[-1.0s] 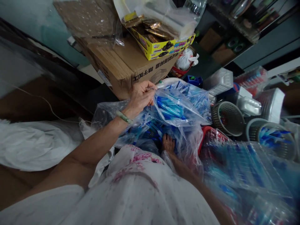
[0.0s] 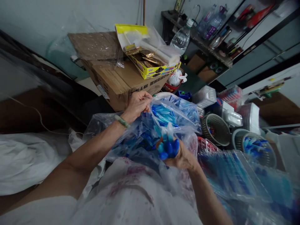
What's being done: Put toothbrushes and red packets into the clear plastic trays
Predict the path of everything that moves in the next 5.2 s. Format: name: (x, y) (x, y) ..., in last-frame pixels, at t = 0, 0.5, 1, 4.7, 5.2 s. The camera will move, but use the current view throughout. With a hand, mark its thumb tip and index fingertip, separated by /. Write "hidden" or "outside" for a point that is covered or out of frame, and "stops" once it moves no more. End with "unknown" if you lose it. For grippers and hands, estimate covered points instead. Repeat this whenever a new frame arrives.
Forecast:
small clear bag of blue pens: (168, 114) (163, 115) (161, 113) (169, 106) (168, 108)
bunch of blue pens: (168, 145) (166, 113) (158, 95) hidden hidden
left hand: (151, 101)/(153, 99) (151, 102)/(153, 99) (150, 92)/(151, 89) (152, 88)/(152, 85) (152, 91)/(152, 87)
right hand: (164, 158)/(161, 146) (172, 122)/(168, 114) (157, 104)/(158, 93) unknown

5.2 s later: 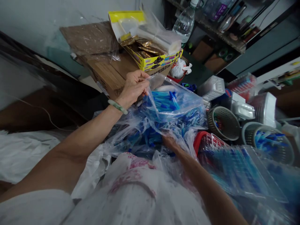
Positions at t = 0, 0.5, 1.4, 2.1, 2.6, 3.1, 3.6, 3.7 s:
small clear bag of blue pens: (168, 102) (167, 98) (166, 97) (159, 100) (158, 103) (162, 95) (165, 97) (164, 97)
bunch of blue pens: hidden (167, 127) (226, 55) (158, 89) (152, 87) hidden hidden hidden
left hand: (149, 84)/(149, 80) (148, 79)/(149, 74) (150, 78)/(150, 73) (147, 76)/(148, 74) (148, 79)/(150, 76) (145, 79)/(146, 74) (146, 76)/(147, 74) (146, 77)/(146, 74)

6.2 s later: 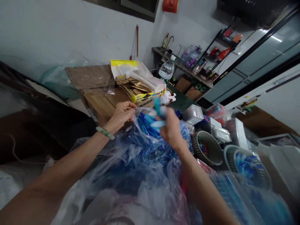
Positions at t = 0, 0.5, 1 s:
right hand: (161, 117)/(161, 113) (159, 128)/(157, 122) (165, 135)/(178, 125)

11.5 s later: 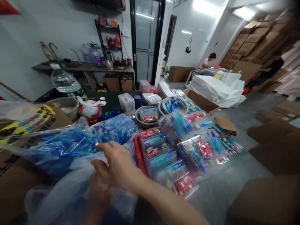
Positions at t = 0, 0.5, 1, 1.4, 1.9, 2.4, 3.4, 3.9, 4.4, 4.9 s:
large translucent bag of blue pens: (84, 191) (82, 188) (94, 183) stops
empty clear plastic tray: hidden hidden hidden hidden hidden (192, 196) (178, 191) (187, 199) (214, 224) outside
right hand: (89, 165)/(93, 148) outside/(122, 220) outside outside outside outside unknown

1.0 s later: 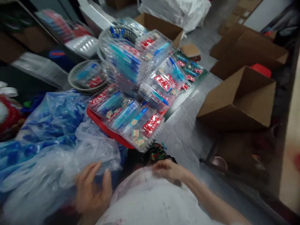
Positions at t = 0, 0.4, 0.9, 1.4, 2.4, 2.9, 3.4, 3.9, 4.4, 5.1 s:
empty clear plastic tray: hidden hidden hidden (172, 125) (164, 126) (170, 128) (186, 132) (189, 142) (160, 183) (92, 209)
light blue pen: hidden (165, 145) (165, 145) (165, 145) hidden (174, 141) (178, 141) (189, 142) (163, 176) (88, 194)
left hand: (110, 172)/(100, 161) (145, 171)/(147, 169) (171, 161)/(170, 163) (180, 148)/(178, 148) (162, 131)/(163, 125) (169, 129)/(167, 128) (185, 132)/(182, 133) (194, 145)/(189, 142) (170, 186)/(163, 175) (82, 209)/(83, 196)
right hand: (157, 172)/(153, 171) (167, 171)/(164, 169) (182, 160)/(179, 159) (183, 146)/(181, 145) unknown

